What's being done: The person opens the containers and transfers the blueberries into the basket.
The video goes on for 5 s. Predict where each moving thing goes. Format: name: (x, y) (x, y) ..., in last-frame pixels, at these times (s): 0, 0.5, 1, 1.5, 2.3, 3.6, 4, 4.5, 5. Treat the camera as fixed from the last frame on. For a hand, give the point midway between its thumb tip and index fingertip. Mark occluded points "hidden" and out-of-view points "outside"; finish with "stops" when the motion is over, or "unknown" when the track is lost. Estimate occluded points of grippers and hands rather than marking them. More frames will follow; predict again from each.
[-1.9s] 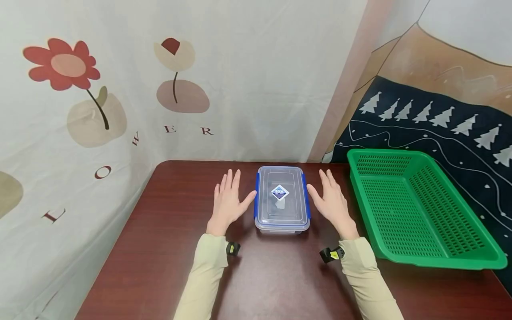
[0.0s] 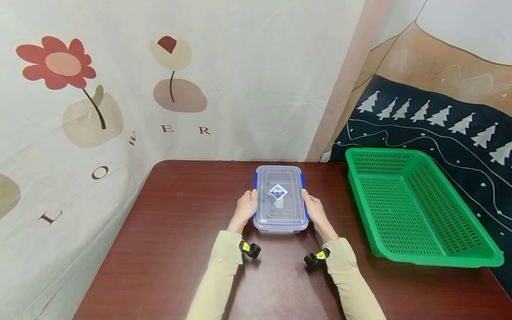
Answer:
clear plastic lid with diamond label: (280, 196) (279, 196) (278, 196) (279, 195) (281, 196) (280, 196) (281, 194) (277, 192) (262, 193)
left hand: (248, 194) (247, 192) (243, 196) (247, 200) (246, 198) (251, 192) (251, 191) (246, 188) (230, 190)
right hand: (294, 195) (295, 194) (295, 194) (298, 196) (301, 201) (296, 194) (297, 193) (295, 191) (280, 193)

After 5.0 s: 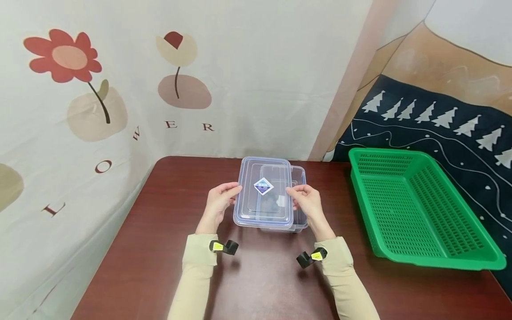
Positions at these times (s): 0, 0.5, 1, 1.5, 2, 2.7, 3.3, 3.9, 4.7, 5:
clear plastic lid with diamond label: (264, 191) (238, 194) (212, 204) (204, 218) (206, 224) stops
left hand: (232, 187) (207, 192) (181, 201) (176, 215) (177, 220) (177, 211) (199, 198) (231, 192) (253, 195) (253, 196)
right hand: (283, 191) (258, 194) (232, 204) (220, 222) (222, 229) (225, 224) (254, 195) (266, 184) stops

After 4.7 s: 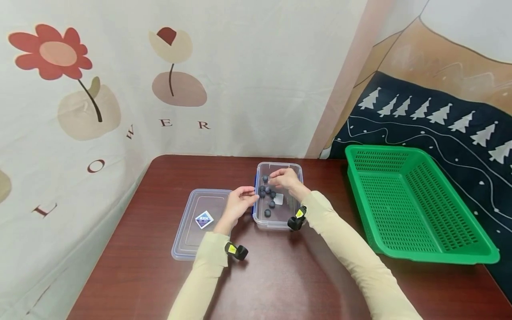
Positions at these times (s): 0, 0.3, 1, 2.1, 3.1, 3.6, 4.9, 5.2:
blueberry: (268, 190) (268, 190) (269, 190) (268, 190) (296, 161) (327, 153) (380, 163) (379, 169)
right hand: (263, 180) (263, 182) (261, 187) (261, 188) (290, 160) (325, 150) (373, 162) (374, 168)

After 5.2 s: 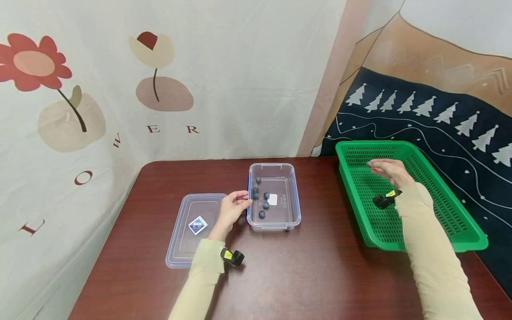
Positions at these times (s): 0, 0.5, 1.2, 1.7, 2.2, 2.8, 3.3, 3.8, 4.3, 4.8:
blueberry: (369, 164) (366, 168) (351, 168) stops
right hand: (364, 164) (361, 167) (360, 167) (358, 150) (341, 143) (306, 149) (277, 162) (261, 173) (253, 179) (255, 186)

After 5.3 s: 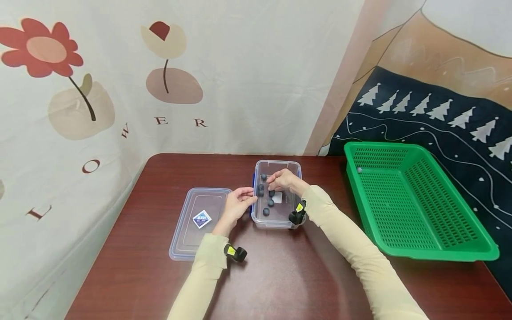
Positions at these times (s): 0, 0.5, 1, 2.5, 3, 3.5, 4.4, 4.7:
blueberry: (271, 193) (271, 194) (271, 193) (310, 158) (347, 156) (372, 163) (376, 173) (377, 177)
right hand: (262, 186) (262, 190) (263, 192) (302, 152) (340, 150) (366, 158) (369, 169) (369, 173)

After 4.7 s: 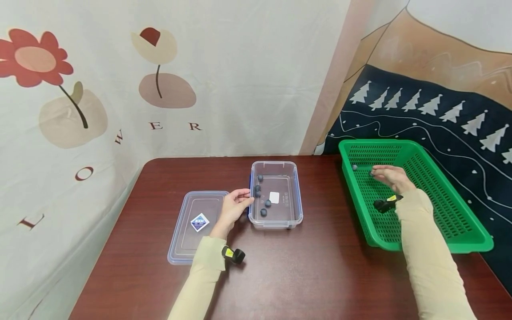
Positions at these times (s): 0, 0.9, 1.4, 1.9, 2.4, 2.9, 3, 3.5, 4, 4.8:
right hand: (364, 170) (364, 157) (348, 146) (323, 147) (295, 162) (277, 176) (274, 180) (264, 194) (256, 205) (253, 211)

